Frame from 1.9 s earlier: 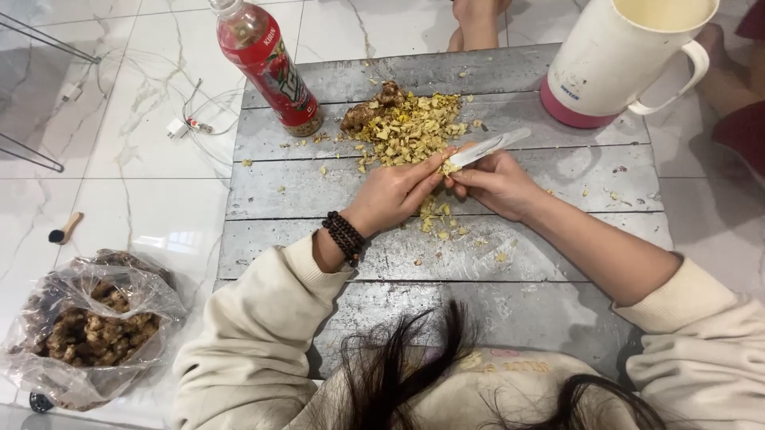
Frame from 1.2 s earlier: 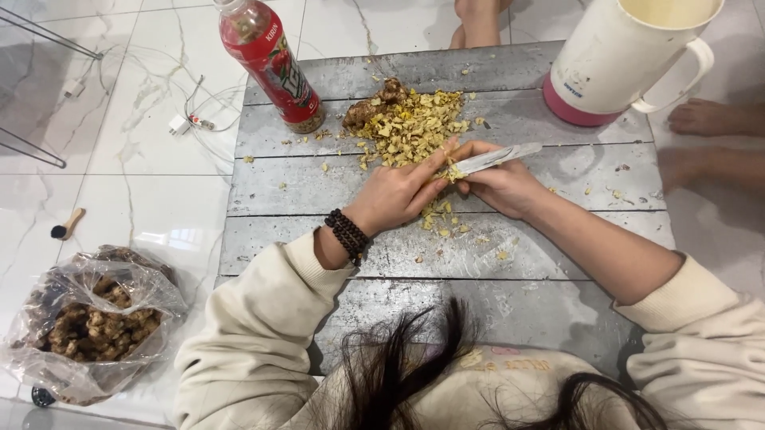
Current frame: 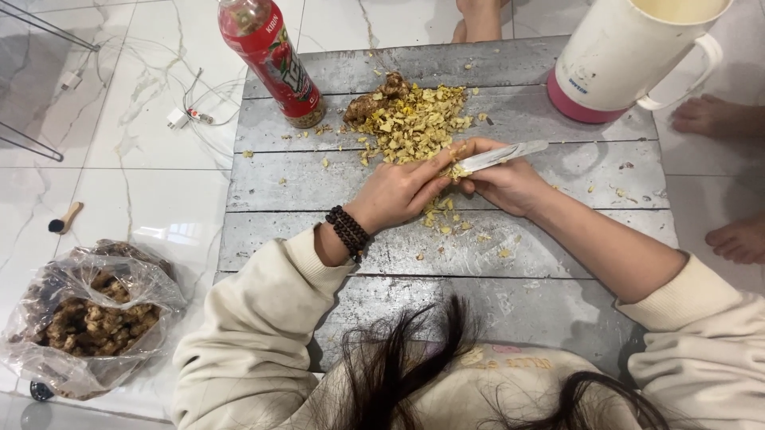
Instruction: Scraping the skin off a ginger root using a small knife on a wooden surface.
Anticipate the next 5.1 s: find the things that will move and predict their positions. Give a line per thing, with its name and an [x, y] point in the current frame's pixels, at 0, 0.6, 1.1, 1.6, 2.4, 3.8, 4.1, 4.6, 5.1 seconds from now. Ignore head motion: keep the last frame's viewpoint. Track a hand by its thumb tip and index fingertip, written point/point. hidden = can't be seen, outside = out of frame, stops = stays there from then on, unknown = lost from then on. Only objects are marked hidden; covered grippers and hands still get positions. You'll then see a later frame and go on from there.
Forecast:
right hand: [463, 173]/[464, 163] [460, 170]/[454, 163] [459, 175]/[459, 155] [456, 176]/[461, 160] [459, 176]/[457, 164] [451, 176]/[452, 160] [454, 174]/[456, 161] [462, 148]/[450, 158] [461, 167]/[454, 153]

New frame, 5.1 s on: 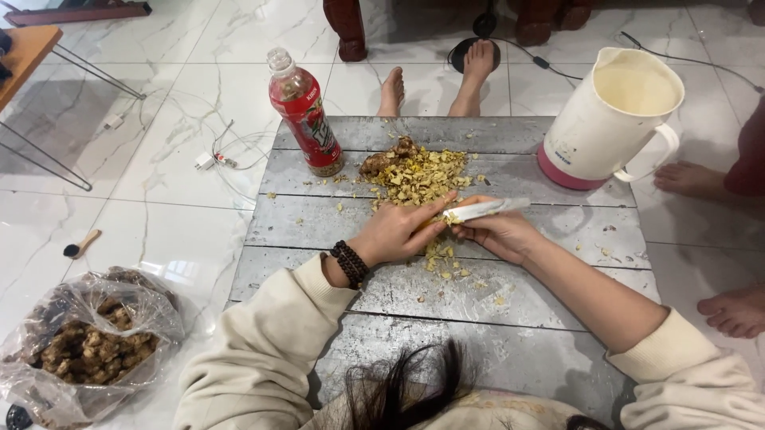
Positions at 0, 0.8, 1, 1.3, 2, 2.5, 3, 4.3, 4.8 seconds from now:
small knife with orange handle: [463, 214] [465, 214] [462, 212] [462, 223] [462, 230] [462, 220] [462, 228] stops
right hand: [465, 221]/[459, 208] [456, 229]/[456, 206] [456, 231]/[454, 212] [459, 231]/[455, 207] [458, 236]/[452, 211] [455, 233]/[452, 212] [458, 237]/[453, 211] stops

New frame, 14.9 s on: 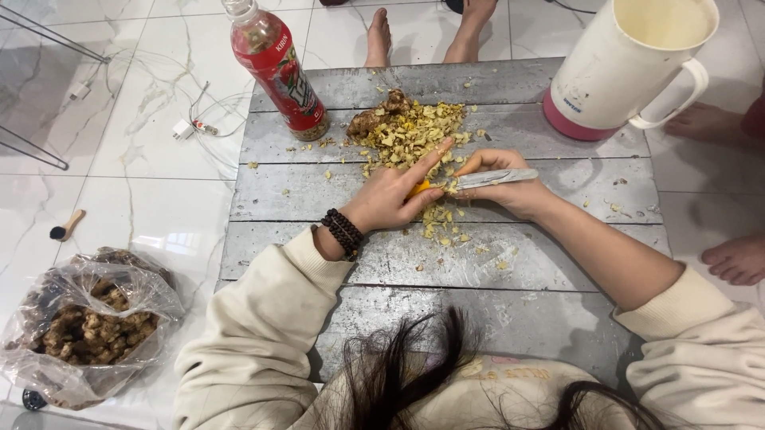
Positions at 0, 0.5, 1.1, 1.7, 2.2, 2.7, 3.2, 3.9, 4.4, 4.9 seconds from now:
small knife with orange handle: [464, 182] [462, 173] [453, 158] [462, 178] [461, 171] [464, 176] [464, 170] [464, 179] [465, 178] [462, 172]
small partly peeled piece of ginger: [453, 188] [452, 182] [446, 171] [451, 184] stops
left hand: [438, 191]/[447, 142] [435, 186]/[446, 142] [426, 174]/[436, 136] [437, 187]/[455, 156] [435, 185]/[454, 158] [437, 188]/[457, 160] [438, 187]/[459, 159] [436, 190]/[451, 151] [436, 191]/[453, 172] [435, 186]/[452, 149]
right hand: [454, 199]/[457, 177] [453, 190]/[453, 167] [458, 178]/[456, 167] stops

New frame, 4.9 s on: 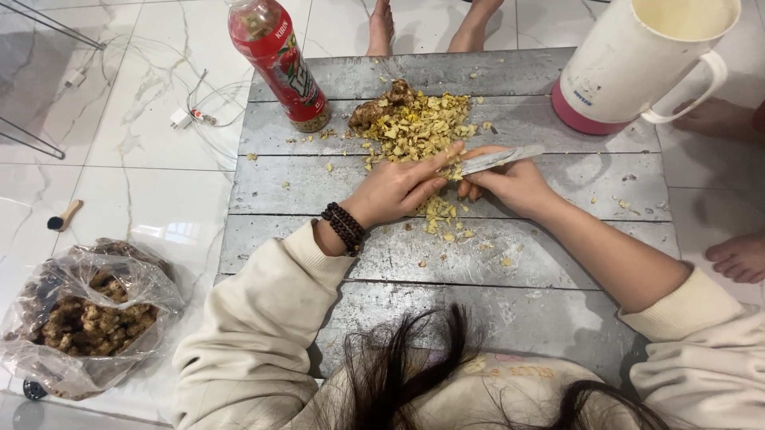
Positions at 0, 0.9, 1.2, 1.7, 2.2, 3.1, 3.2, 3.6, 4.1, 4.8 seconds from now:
left hand: [442, 180]/[460, 142] [443, 186]/[459, 155] [442, 185]/[461, 154] [441, 183]/[460, 156] [443, 185]/[463, 155] [443, 186]/[462, 157] [442, 186]/[462, 159] [441, 184]/[462, 159] [443, 181]/[464, 157] [441, 183]/[459, 162]
right hand: [464, 177]/[459, 165] [464, 183]/[455, 170] [464, 183]/[453, 169] [462, 182]/[452, 176] [464, 185]/[456, 175] [464, 186]/[453, 175] [465, 185]/[454, 175] [462, 182]/[453, 183] [466, 179]/[459, 185] [463, 181]/[459, 188]

